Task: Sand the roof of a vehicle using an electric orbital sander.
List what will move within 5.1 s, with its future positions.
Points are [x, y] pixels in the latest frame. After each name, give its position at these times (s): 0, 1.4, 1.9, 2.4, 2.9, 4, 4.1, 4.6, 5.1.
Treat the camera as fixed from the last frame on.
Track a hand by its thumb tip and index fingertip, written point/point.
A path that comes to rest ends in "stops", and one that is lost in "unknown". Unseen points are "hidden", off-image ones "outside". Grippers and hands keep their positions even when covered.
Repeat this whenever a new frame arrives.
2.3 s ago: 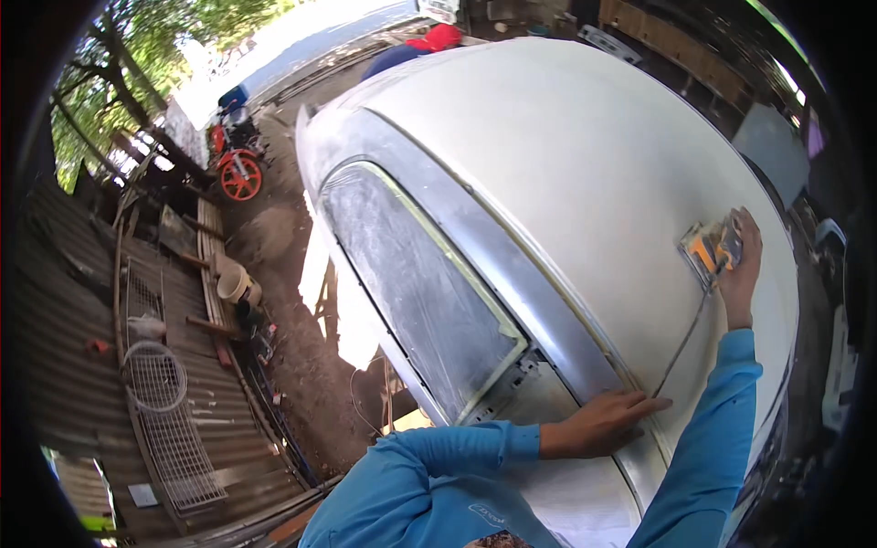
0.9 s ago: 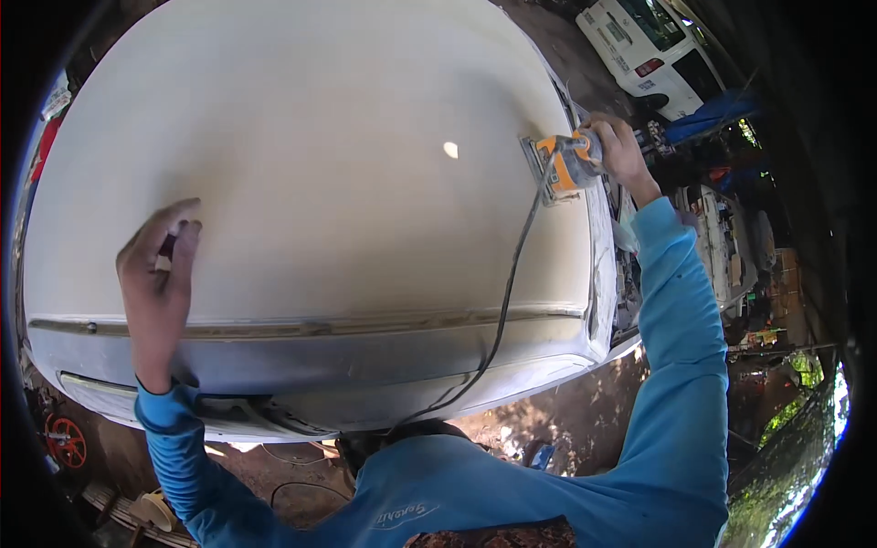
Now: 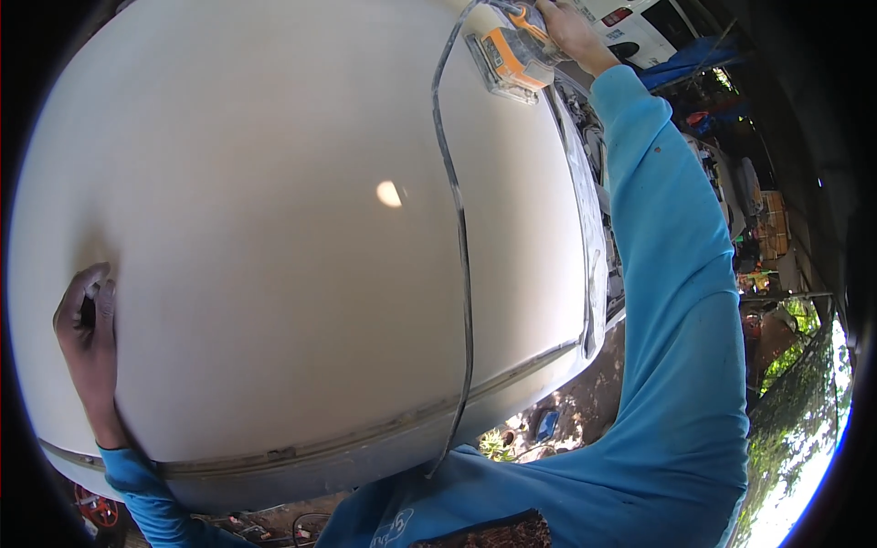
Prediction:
orange and gray corded orbital sander: [511, 56] [551, 118] [515, 45] [527, 140] hidden [438, 28] [430, 18] [460, 61] [551, 299]
left hand: [101, 284]/[99, 270] [104, 285]/[102, 270] [106, 306]/[103, 285] [261, 252]/[259, 157] [626, 363]/[650, 300] outside outside [541, 3]/outside [627, 255]/[620, 194]
right hand: [534, 29]/[540, 16] [572, 84]/[569, 59] [517, 7]/outside [538, 83]/[533, 66] [543, 354]/[562, 324] outside outside [452, 1]/outside [542, 234]/[549, 215]

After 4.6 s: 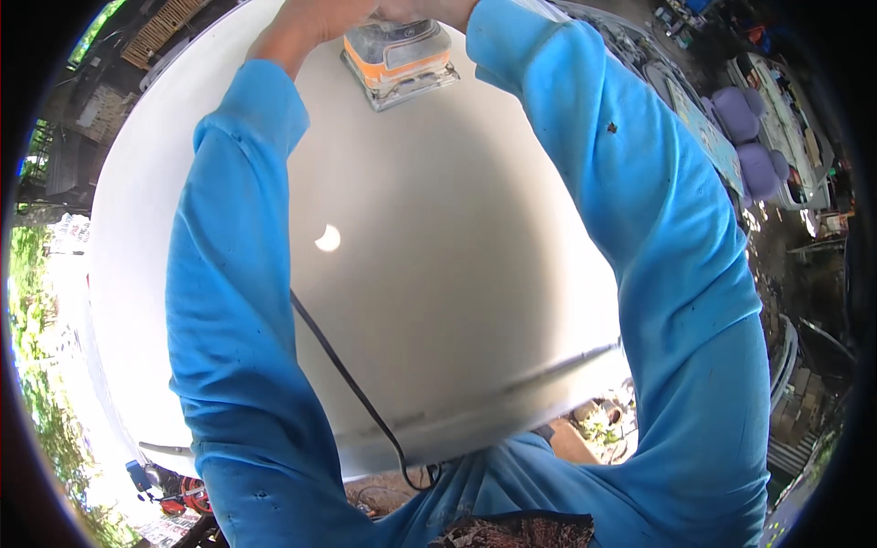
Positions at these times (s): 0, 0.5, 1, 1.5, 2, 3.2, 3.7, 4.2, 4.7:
orange and gray corded orbital sander: [399, 58] [496, 324] [406, 182] [349, 98] [327, 48] hidden [337, 155] [314, 50] [358, 121]
left hand: outside [582, 265]/[554, 172] [534, 343]/[518, 244] outside outside [530, 434]/[520, 370] [339, 41]/[330, 13] outside [337, 40]/[322, 28]
right hand: [363, 3]/outside [462, 252]/[466, 226] [427, 331]/[436, 311] [294, 36]/[296, 10] outside [434, 412]/[446, 391] [277, 88]/[279, 66] [273, 6]/outside [346, 55]/[343, 32]

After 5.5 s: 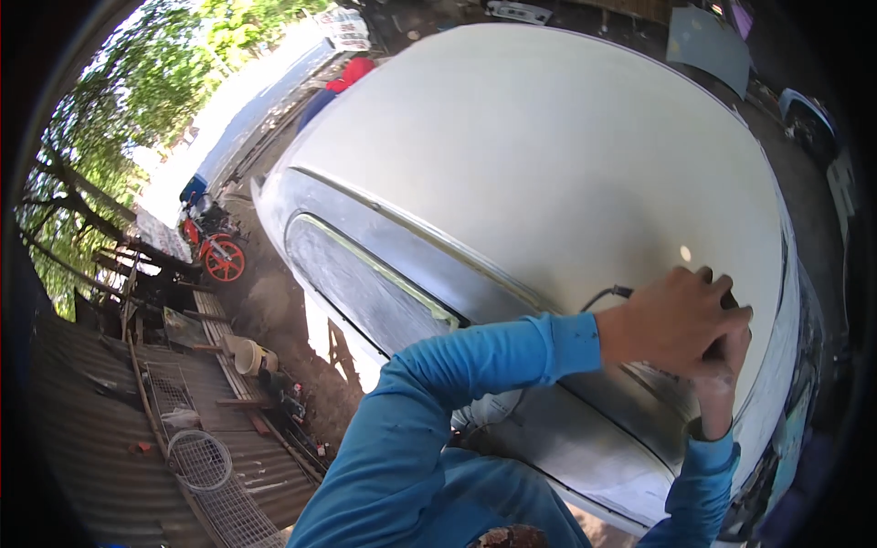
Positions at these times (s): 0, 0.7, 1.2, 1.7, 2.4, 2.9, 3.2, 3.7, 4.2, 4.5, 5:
orange and gray corded orbital sander: [669, 373] [705, 173] [702, 154] [705, 252] [672, 344] [715, 262] [719, 243] [707, 323] [710, 323] [711, 322] [730, 206]
left hand: [713, 378]/[734, 312] [735, 128]/[738, 116] [727, 110]/[739, 102] [758, 223]/[749, 201] [727, 332]/[744, 285] [766, 233]/[759, 207] [769, 212]/[759, 187] [757, 315]/[764, 274] [725, 399]/[746, 342] [760, 318]/[762, 273] [772, 180]/[759, 164]
right hand: [690, 326]/[711, 297] [713, 128]/[715, 113] [702, 100]/[700, 88] [712, 208]/[723, 198] [697, 303]/[711, 297] [724, 212]/[736, 202] [726, 192]/[737, 180] [722, 288]/[737, 277] [709, 354]/[726, 339] [740, 284]/[747, 279] [741, 179]/[746, 164]

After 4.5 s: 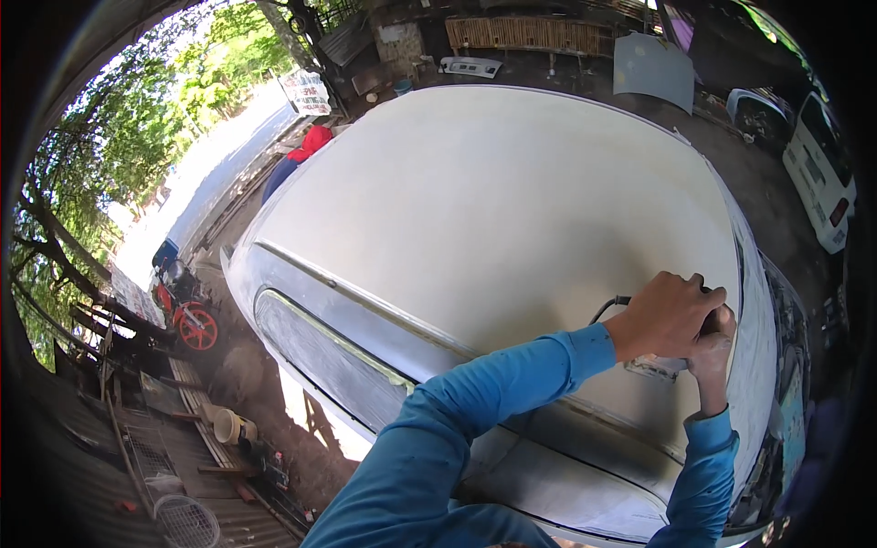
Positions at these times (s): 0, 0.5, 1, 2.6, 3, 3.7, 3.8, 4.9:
orange and gray corded orbital sander: [660, 359] [674, 236] [680, 269] [628, 261] [629, 238] hidden hidden [610, 253]
left hand: [711, 344]/[708, 300] [713, 200]/[700, 187] [730, 238]/[719, 219] [668, 216]/[664, 193] [670, 188]/[659, 176] [655, 358]/[658, 300] [652, 366]/[656, 307] [649, 202]/[635, 183]
right hand: [686, 316]/[695, 307] [683, 206]/[688, 190] [687, 228]/[697, 216] [622, 210]/[634, 195] [623, 189]/[633, 171] [616, 340]/[630, 322] [614, 345]/[628, 329] [607, 206]/[612, 187]

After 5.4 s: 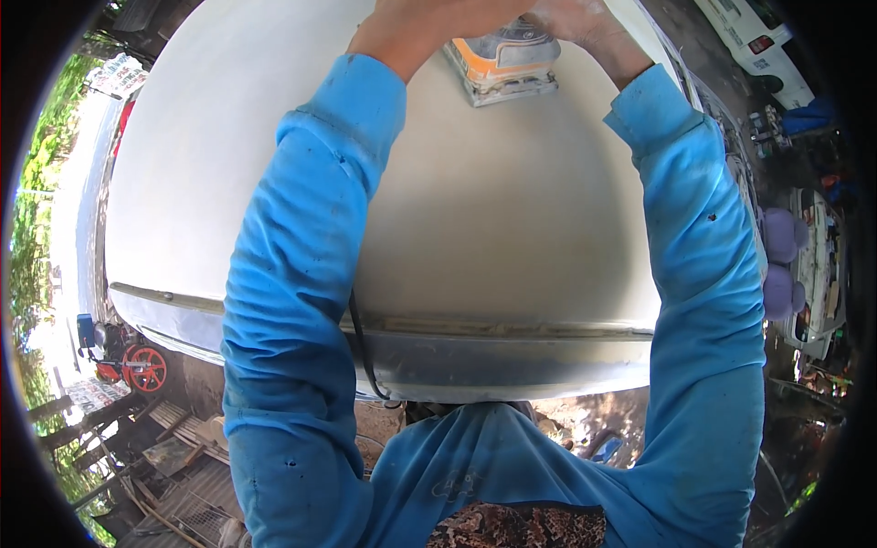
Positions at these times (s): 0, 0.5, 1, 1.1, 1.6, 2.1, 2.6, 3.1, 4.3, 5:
orange and gray corded orbital sander: [503, 60] [541, 63] [487, 66] [468, 63] [409, 68] [487, 80] [551, 95] [622, 130] [537, 122] [396, 121]
left hand: outside outside outside outside outside outside [629, 18]/outside [712, 90]/[671, 53] [624, 44]/[577, 7] [424, 4]/outside
right hand: outside [526, 1]/outside outside outside [358, 6]/outside [457, 8]/outside [527, 16]/outside [620, 60]/[630, 38] [513, 41]/[528, 11] [350, 54]/[361, 11]

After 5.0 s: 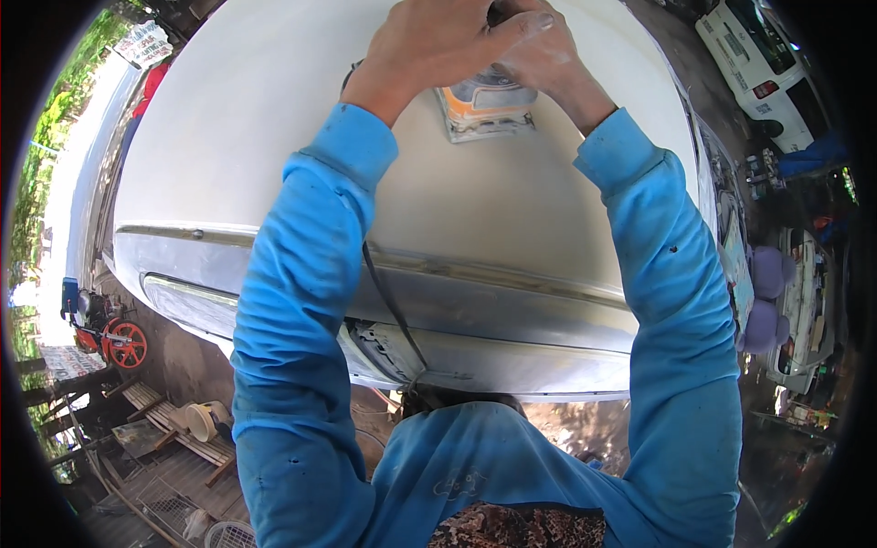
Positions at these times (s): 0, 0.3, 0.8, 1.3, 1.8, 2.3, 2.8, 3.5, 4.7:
orange and gray corded orbital sander: [486, 100] [429, 96] [372, 110] [487, 120] [594, 157] [672, 225] [637, 212] [447, 157] [543, 235]
left hand: [540, 21]/[507, 1] [463, 6]/outside [386, 22]/[366, 10] [541, 49]/[498, 23] [673, 124]/[633, 91] [744, 226]/[719, 185] [714, 201]/[696, 154] [485, 77]/[455, 37] [609, 174]/[583, 114]
right hand: [460, 40]/[469, 11] [395, 37]/[405, 10] [345, 57]/[344, 31] [477, 57]/[485, 40] [606, 97]/[608, 81] [691, 182]/[699, 171] [653, 163]/[663, 148] [417, 95]/[428, 61] [531, 161]/[537, 134]

